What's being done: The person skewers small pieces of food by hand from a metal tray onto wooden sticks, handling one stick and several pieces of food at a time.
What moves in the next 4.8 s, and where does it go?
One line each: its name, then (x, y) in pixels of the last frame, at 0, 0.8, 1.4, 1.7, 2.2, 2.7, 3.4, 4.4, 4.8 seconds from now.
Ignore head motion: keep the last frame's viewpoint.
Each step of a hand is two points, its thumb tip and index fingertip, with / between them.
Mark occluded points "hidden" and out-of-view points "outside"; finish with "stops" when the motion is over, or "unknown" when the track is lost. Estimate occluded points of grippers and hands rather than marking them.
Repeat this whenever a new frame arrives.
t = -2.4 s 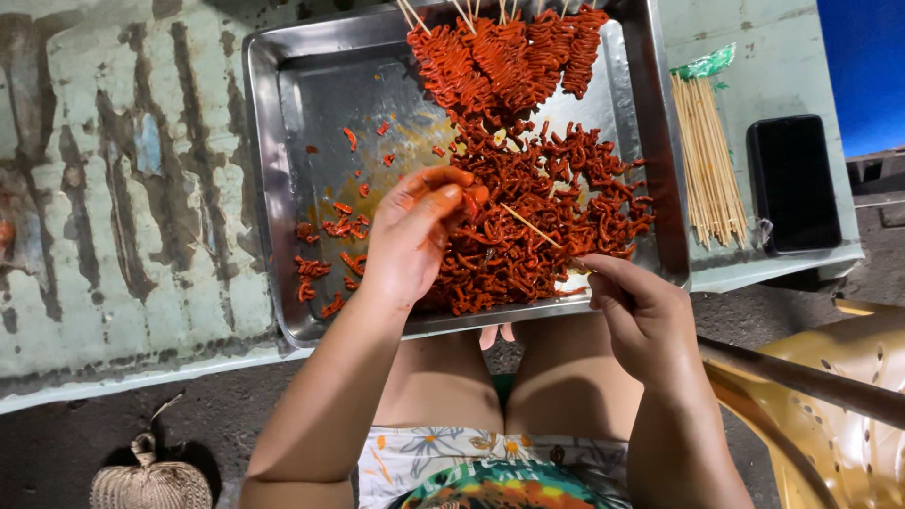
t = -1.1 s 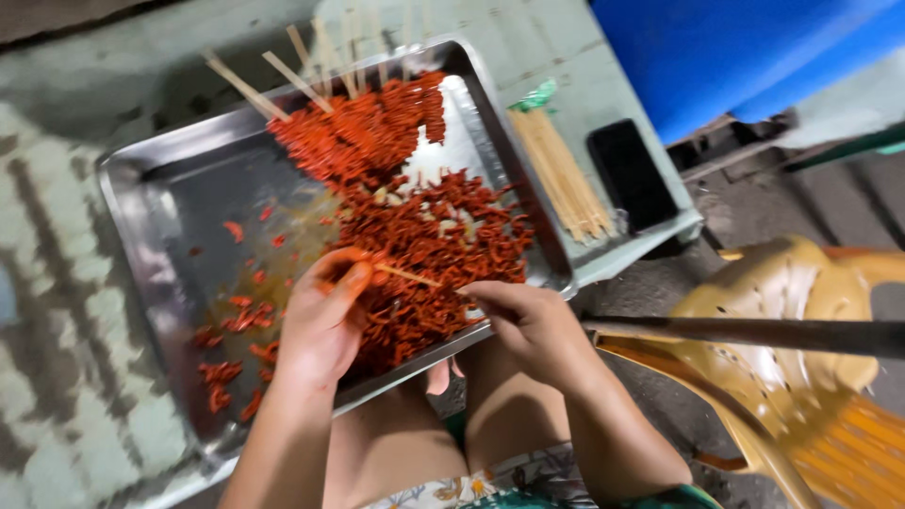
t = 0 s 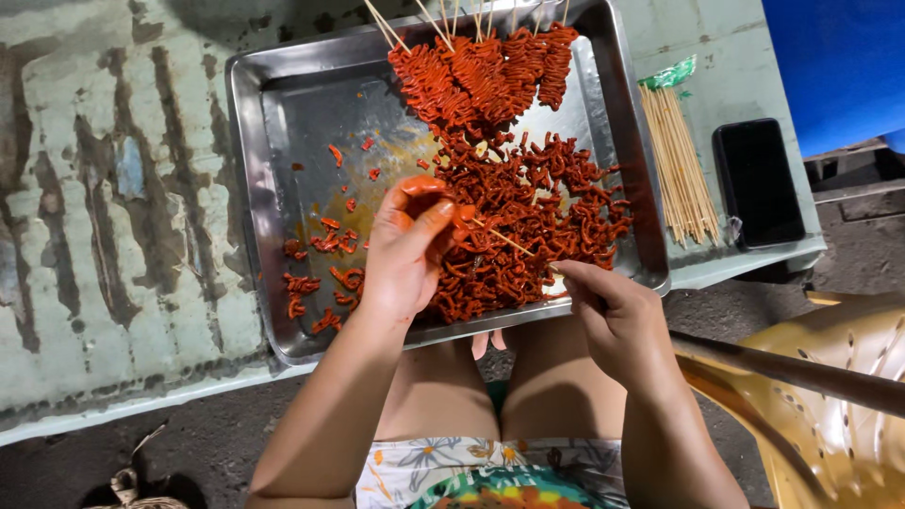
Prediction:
wooden skewer: (511, 242) (513, 247) (510, 251) (495, 244) (485, 239) (503, 226) (508, 257) (491, 275) (497, 269)
red marinated food strip: (461, 215) (467, 223) (479, 230) (511, 255) (508, 248) (518, 242) (524, 269) (511, 286) (517, 280)
left hand: (441, 208)/(433, 191) (446, 214)/(448, 202) (468, 239)/(470, 222) (499, 257)/(499, 237) (501, 252)/(497, 221) (441, 276)/(448, 257) (429, 249)/(435, 235) (442, 254)/(434, 229) (439, 253)/(438, 239)
right hand: (575, 290)/(565, 263) (568, 286)/(559, 262) (562, 289)/(553, 266) (554, 296)/(538, 264) (530, 279)/(524, 263) (544, 272)/(537, 259) (561, 306)/(548, 278) stops

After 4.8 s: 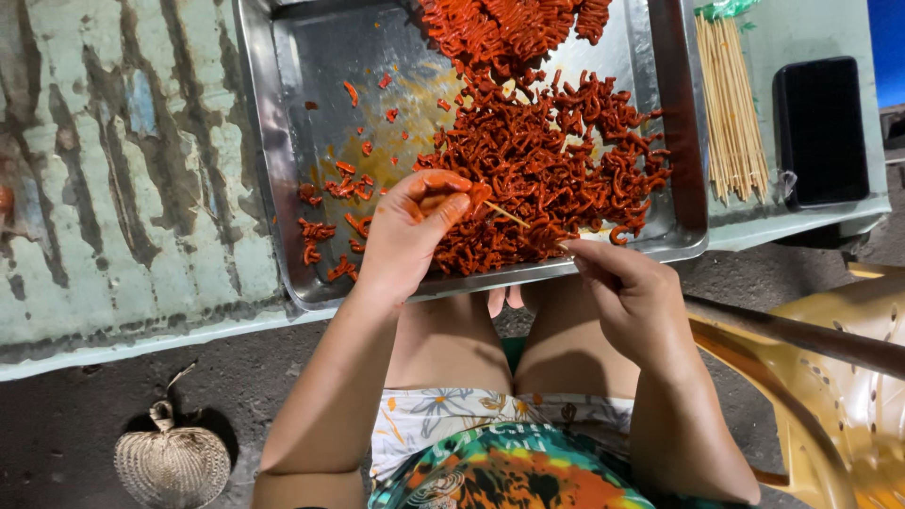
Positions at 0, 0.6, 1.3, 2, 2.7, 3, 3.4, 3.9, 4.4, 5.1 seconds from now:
wooden skewer: (523, 223) (522, 228) (536, 207) (526, 214) (528, 212) (526, 219) (525, 219) (541, 214) (525, 221) (526, 219)
red marinated food strip: (544, 236) (543, 239) (559, 224) (545, 229) (549, 228) (546, 233) hidden hidden hidden hidden
red marinated food strip: (477, 195) (480, 204) (485, 198) (476, 194) (479, 187) (492, 192) (504, 196) (486, 192) stops
left hand: (462, 204)/(462, 188) (470, 212)/(472, 199) (466, 207)/(471, 189) (465, 182)/(453, 153) (461, 187)/(459, 170) (473, 197)/(469, 181) (493, 204)/(492, 189) (435, 179)/(436, 164) (470, 190)/(462, 166) (468, 194)/(466, 178)

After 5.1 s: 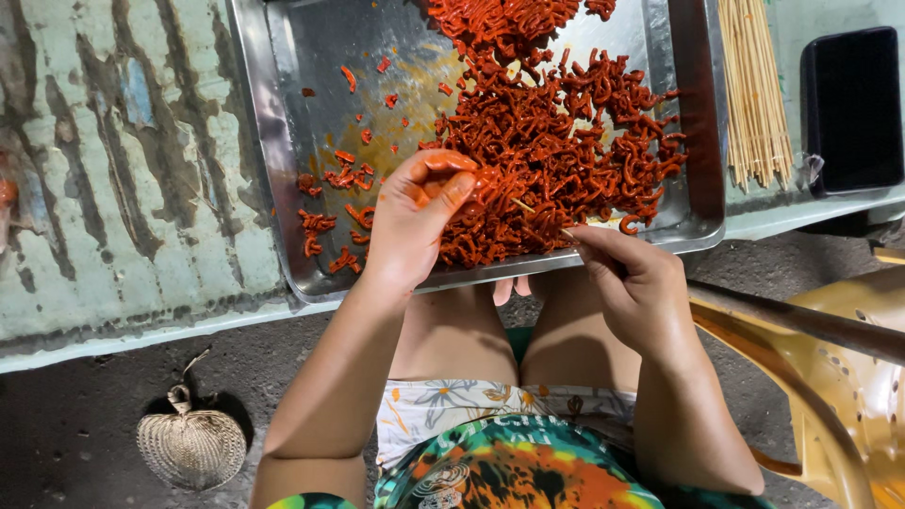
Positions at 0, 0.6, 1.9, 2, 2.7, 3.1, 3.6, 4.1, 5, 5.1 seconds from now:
left hand: (467, 183)/(465, 166) (480, 190)/(474, 171) (475, 187)/(470, 171) (474, 186)/(469, 169) (480, 184)/(479, 170) (485, 187)/(488, 165) (454, 176)/(458, 155) (462, 178)/(453, 149) (468, 180)/(466, 162) (472, 178)/(475, 164)

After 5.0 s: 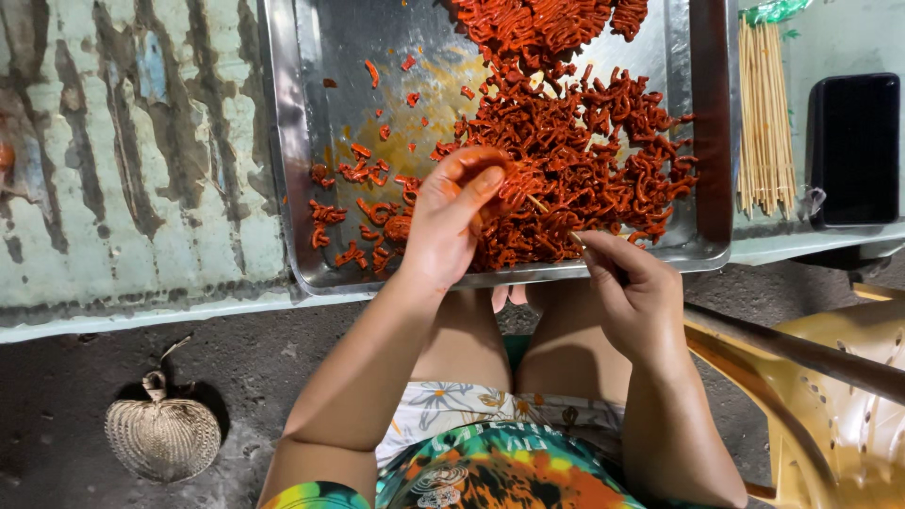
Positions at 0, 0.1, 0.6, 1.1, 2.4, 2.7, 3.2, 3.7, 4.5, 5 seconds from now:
wooden skewer: (544, 208) (544, 208) (543, 205) (543, 201) (578, 177) (575, 183) (520, 216) stops
red marinated food strip: (519, 182) (520, 184) (527, 183) (549, 196) (574, 173) (570, 178) (516, 213) (515, 215) (516, 218) hidden
red marinated food strip: hidden hidden hidden hidden hidden (443, 197) (463, 198) (478, 186) (484, 187) (503, 206)
left hand: (494, 178)/(493, 159) (498, 176)/(501, 162) (510, 182)/(515, 167) (535, 200)/(539, 184) (443, 213)/(436, 198) (447, 202)/(444, 192) (453, 193)/(457, 177) (460, 190)/(467, 179) (468, 195)/(471, 182) (494, 214)/(496, 203)
right hand: (591, 259)/(585, 235) (592, 258)/(585, 235) (589, 253)/(584, 232) (585, 251)/(581, 230) (609, 242)/(600, 226) (610, 245)/(600, 230) (586, 274)/(569, 240) stops

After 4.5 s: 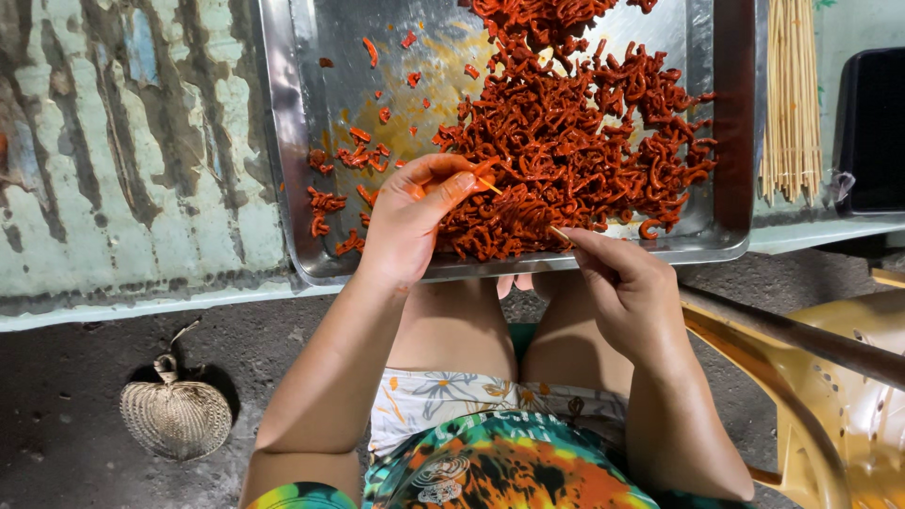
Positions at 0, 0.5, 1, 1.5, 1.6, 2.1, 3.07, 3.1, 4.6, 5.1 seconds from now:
wooden skewer: (520, 208) (518, 206) (653, 149) (667, 151) (665, 151) (675, 142) (637, 146) (639, 145) (571, 176) (574, 174)
red marinated food strip: (482, 173) (502, 192) hidden hidden hidden hidden hidden hidden hidden hidden
handful of red marinated food strips: hidden hidden (518, 124) (547, 185) (520, 172) (586, 97) hidden hidden hidden hidden
red marinated food strip: hidden hidden hidden hidden hidden hidden hidden hidden (522, 118) (537, 133)
left hand: (465, 181)/(469, 167) (492, 201)/(496, 189) (532, 139)/(529, 101) (521, 208)/(543, 167) (494, 189)/(510, 156) (543, 126)/(584, 78) (549, 147)/(536, 138) (549, 145)/(537, 135) (523, 130)/(518, 102) (514, 131)/(518, 112)
right hand: (588, 262)/(575, 229) (586, 264)/(572, 229) (675, 222)/(675, 196) (690, 226)/(693, 201) (687, 223)/(689, 199) (692, 219)/(697, 197) (665, 223)/(667, 194) (666, 224)/(668, 194) (629, 238)/(622, 212) (628, 236)/(624, 209)

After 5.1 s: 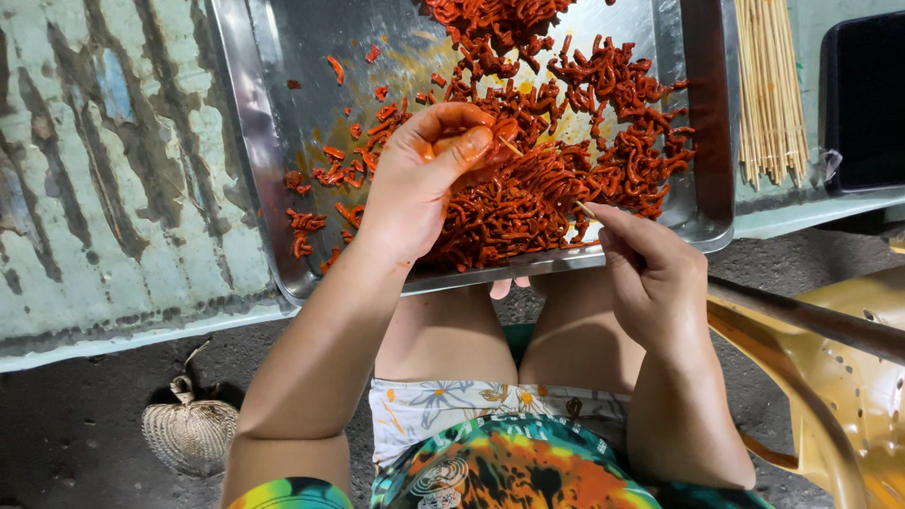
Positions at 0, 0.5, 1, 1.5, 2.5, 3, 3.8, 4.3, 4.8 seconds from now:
wooden skewer: (544, 174) (541, 176) (543, 172) (545, 171) (561, 167) (562, 168) (550, 181) (542, 182) (542, 183)
red marinated food strip: (499, 137) (511, 142) (532, 142) (543, 156) hidden hidden hidden hidden hidden
left hand: (475, 137)/(479, 118) (492, 147)/(491, 127) (519, 160)/(522, 134) (542, 166)/(536, 133) (484, 158)/(473, 138) (509, 186)/(502, 171) (494, 157)/(488, 140) (474, 149)/(479, 127) (475, 148)/(479, 125)
right hand: (604, 232)/(597, 205) (604, 238)/(597, 207) (604, 234)/(595, 205) (602, 228)/(595, 201) (618, 228)/(615, 203) (617, 228)/(614, 202) (610, 239)/(603, 212) (600, 241)/(594, 214) (599, 241)/(592, 213)

